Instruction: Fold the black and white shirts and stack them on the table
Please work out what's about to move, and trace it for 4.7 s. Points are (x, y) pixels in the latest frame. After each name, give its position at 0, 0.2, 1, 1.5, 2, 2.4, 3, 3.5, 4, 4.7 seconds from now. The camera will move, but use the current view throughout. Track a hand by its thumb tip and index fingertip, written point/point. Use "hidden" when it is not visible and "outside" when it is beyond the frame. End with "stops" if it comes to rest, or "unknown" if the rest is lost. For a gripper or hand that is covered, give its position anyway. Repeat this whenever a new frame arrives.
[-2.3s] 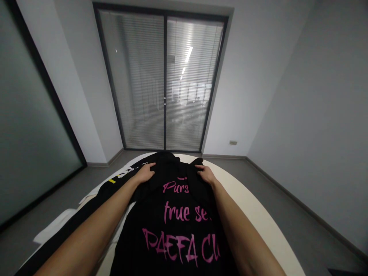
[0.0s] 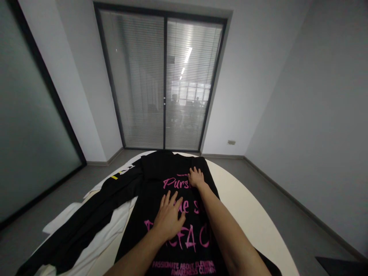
black T-shirt with pink lettering: (174, 212) (175, 213) (186, 238) (190, 246) (186, 244) (182, 236) (181, 237) (181, 235) (180, 237) (177, 231)
left hand: (183, 213)/(183, 198) (184, 212)/(184, 198) outside outside outside outside outside outside outside (145, 180)/(139, 172)

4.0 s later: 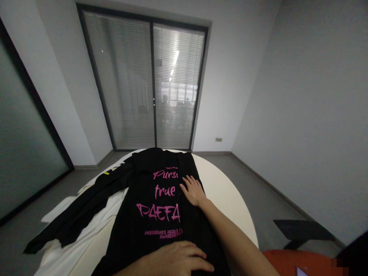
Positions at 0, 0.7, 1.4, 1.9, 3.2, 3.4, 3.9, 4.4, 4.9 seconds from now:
black T-shirt with pink lettering: (167, 209) (165, 208) (164, 206) (164, 206) (165, 207) (165, 204) (170, 206) (171, 205) (168, 198)
left hand: outside (136, 169)/(131, 164) (129, 170)/(136, 165) (137, 167)/(139, 164) (139, 169)/(143, 159) (144, 170)/(152, 158) (163, 179)/(172, 173) (158, 192)/(161, 183) (154, 197)/(155, 196)
right hand: (181, 185)/(183, 178) (177, 186)/(180, 180) (178, 186)/(180, 180) (147, 245)/(147, 226) outside/(110, 270) (142, 234)/(140, 231) (175, 184)/(173, 184) (171, 171)/(173, 165) (161, 156)/(161, 152)

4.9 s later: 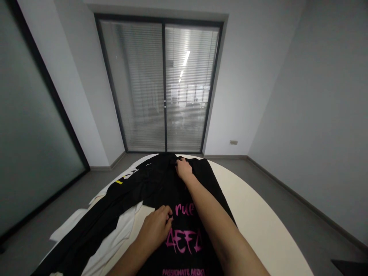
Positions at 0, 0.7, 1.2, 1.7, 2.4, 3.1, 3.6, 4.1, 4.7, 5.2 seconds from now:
black T-shirt with pink lettering: (187, 221) (190, 221) (190, 221) (193, 221) (195, 236) (201, 247) (198, 240) (199, 241) (201, 242) (200, 234)
left hand: (170, 220)/(171, 218) (175, 227)/(178, 221) (175, 220)/(179, 216) (177, 263)/(184, 240) outside outside outside outside outside outside/(212, 250)
right hand: (176, 165)/(175, 161) (183, 174)/(195, 162) (181, 172)/(193, 167) (185, 172)/(191, 161) (191, 211)/(187, 205) (202, 237)/(197, 228) (189, 204)/(193, 211) (193, 198)/(194, 190) (193, 220)/(191, 200) (194, 190)/(194, 182)

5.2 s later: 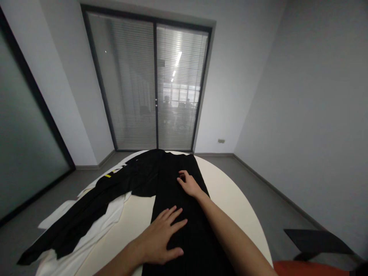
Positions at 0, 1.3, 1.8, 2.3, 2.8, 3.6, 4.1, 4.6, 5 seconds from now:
black T-shirt with pink lettering: (181, 213) (181, 201) (182, 211) (183, 222) (182, 223) (182, 224) (180, 222) (181, 201) (181, 201)
left hand: (178, 257)/(189, 222) (177, 238)/(187, 216) (176, 255)/(187, 218) (157, 217)/(156, 210) (155, 213)/(157, 212) (155, 219)/(157, 216) (157, 213)/(162, 215) (168, 217)/(171, 198) (168, 203)/(171, 198)
right hand: (179, 179)/(179, 173) (175, 163)/(177, 160) (189, 180)/(191, 174) (207, 216)/(221, 224) (206, 218)/(211, 214) outside (184, 255)/(178, 246) unknown

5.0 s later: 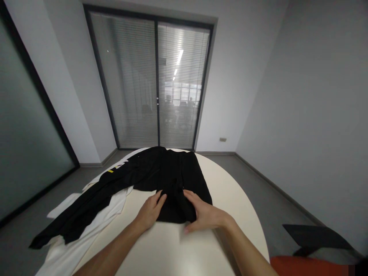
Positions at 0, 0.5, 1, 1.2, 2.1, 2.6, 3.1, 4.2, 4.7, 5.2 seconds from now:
black T-shirt with pink lettering: (181, 193) (179, 202) (178, 213) (177, 207) (176, 202) (178, 212) (177, 215) (177, 215) (177, 217) (176, 223)
left hand: (168, 195)/(171, 192) (163, 212)/(169, 210) (157, 219)/(166, 216) (158, 190)/(163, 187) (154, 188)/(154, 181) (155, 205)/(153, 200) (157, 193)/(155, 194) (153, 194)/(151, 191) unknown
right hand: (187, 228)/(179, 193) (202, 219)/(197, 216) (210, 214)/(196, 205) (202, 190)/(195, 184) (195, 189)/(196, 184) (201, 205)/(201, 202) (197, 195)/(197, 194) (198, 192)/(201, 192) (199, 206)/(204, 201) (198, 198)/(199, 200)

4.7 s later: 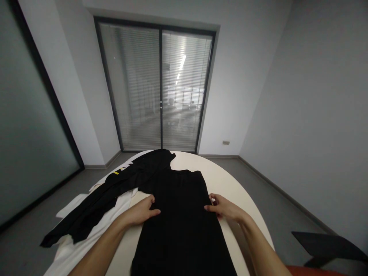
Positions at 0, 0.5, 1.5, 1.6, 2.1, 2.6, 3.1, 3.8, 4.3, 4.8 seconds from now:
right hand: (204, 209)/(209, 205) (204, 201)/(204, 203) (201, 196)/(199, 185) (201, 199)/(201, 190) (201, 203)/(206, 197) (209, 186)/(203, 191) (184, 207)/(182, 206) (202, 241)/(188, 203) (199, 185)/(201, 179) (201, 187)/(201, 177)

